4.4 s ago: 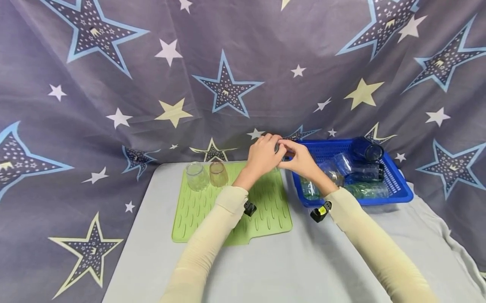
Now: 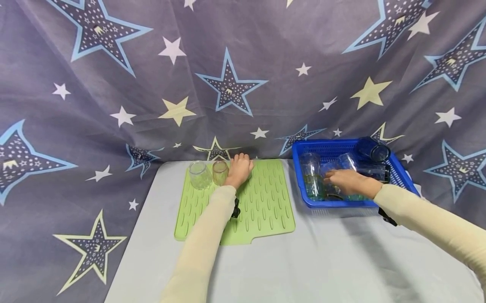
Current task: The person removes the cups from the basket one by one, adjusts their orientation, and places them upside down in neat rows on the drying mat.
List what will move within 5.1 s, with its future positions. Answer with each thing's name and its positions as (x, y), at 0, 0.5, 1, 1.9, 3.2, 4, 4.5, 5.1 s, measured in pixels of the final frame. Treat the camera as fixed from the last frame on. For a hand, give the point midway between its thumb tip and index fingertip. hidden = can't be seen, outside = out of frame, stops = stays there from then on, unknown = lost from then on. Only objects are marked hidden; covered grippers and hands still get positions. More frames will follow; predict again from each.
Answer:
amber-yellow glass: (334, 189) (334, 189) (334, 189) (334, 189) (334, 189) (334, 190) (333, 182) (334, 168)
right hand: (325, 184) (326, 184) (325, 184) (326, 185) (328, 191) (326, 191) (325, 184) (326, 165)

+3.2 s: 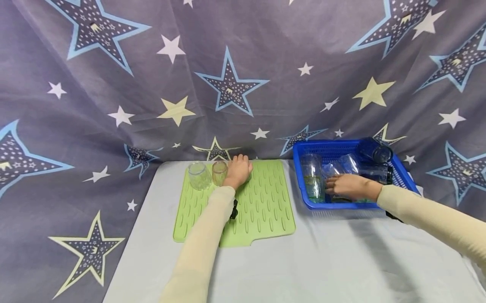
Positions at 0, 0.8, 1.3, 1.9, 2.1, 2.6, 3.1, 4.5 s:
amber-yellow glass: (336, 191) (336, 192) (335, 184) (336, 170) (336, 164) (332, 152) (326, 148) (300, 148)
left hand: (243, 162) (242, 162) (243, 163) (243, 163) (243, 163) (244, 163) (246, 161) (284, 134)
right hand: (329, 193) (327, 193) (327, 185) (328, 166) (329, 160) (325, 148) (319, 144) (294, 144)

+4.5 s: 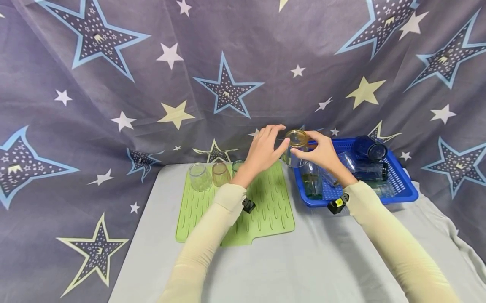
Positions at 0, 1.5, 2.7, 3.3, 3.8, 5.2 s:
amber-yellow glass: (295, 147) (289, 150) (278, 148) (269, 151) (267, 154) (262, 167)
left hand: (280, 133) (286, 142) (278, 135) (267, 141) (265, 145) (264, 158)
right hand: (290, 143) (276, 150) (273, 146) (290, 148) (301, 152) (308, 188)

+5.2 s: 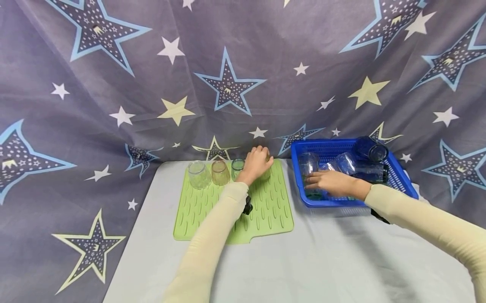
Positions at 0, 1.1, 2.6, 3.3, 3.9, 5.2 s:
rounded green glass: (314, 188) (314, 188) (312, 186) (313, 183) (313, 161) (301, 144)
right hand: (308, 188) (305, 187) (307, 188) (308, 183) (308, 160) (298, 142)

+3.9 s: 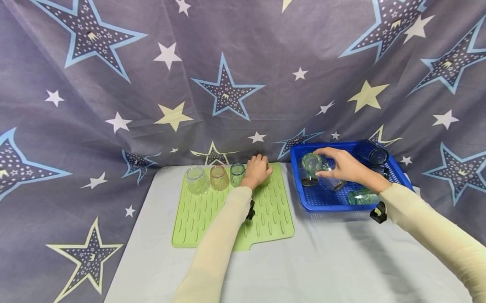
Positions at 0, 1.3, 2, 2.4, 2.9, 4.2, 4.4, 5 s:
rounded green glass: (313, 166) (301, 149) (296, 151) (294, 154) (293, 155) (290, 156) stops
left hand: (263, 165) (263, 165) (263, 165) (263, 165) (263, 165) (286, 139) (289, 141) (287, 144)
right hand: (308, 164) (298, 146) (293, 149) (291, 151) (290, 152) (283, 153) (281, 156) (280, 160)

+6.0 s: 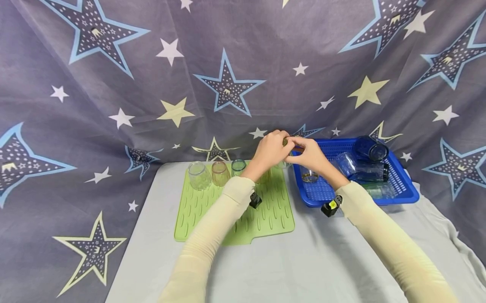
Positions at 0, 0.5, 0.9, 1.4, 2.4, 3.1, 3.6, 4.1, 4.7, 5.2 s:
rounded green glass: (284, 152) (279, 150) (267, 150) (242, 158) (215, 176) (208, 186) (204, 190) (204, 195) stops
left hand: (283, 140) (280, 138) (268, 141) (244, 148) (216, 165) (208, 171) (204, 178) (203, 182) stops
right hand: (277, 150) (278, 146) (289, 144) (297, 152) (299, 159) (298, 163) (299, 164) (299, 167) stops

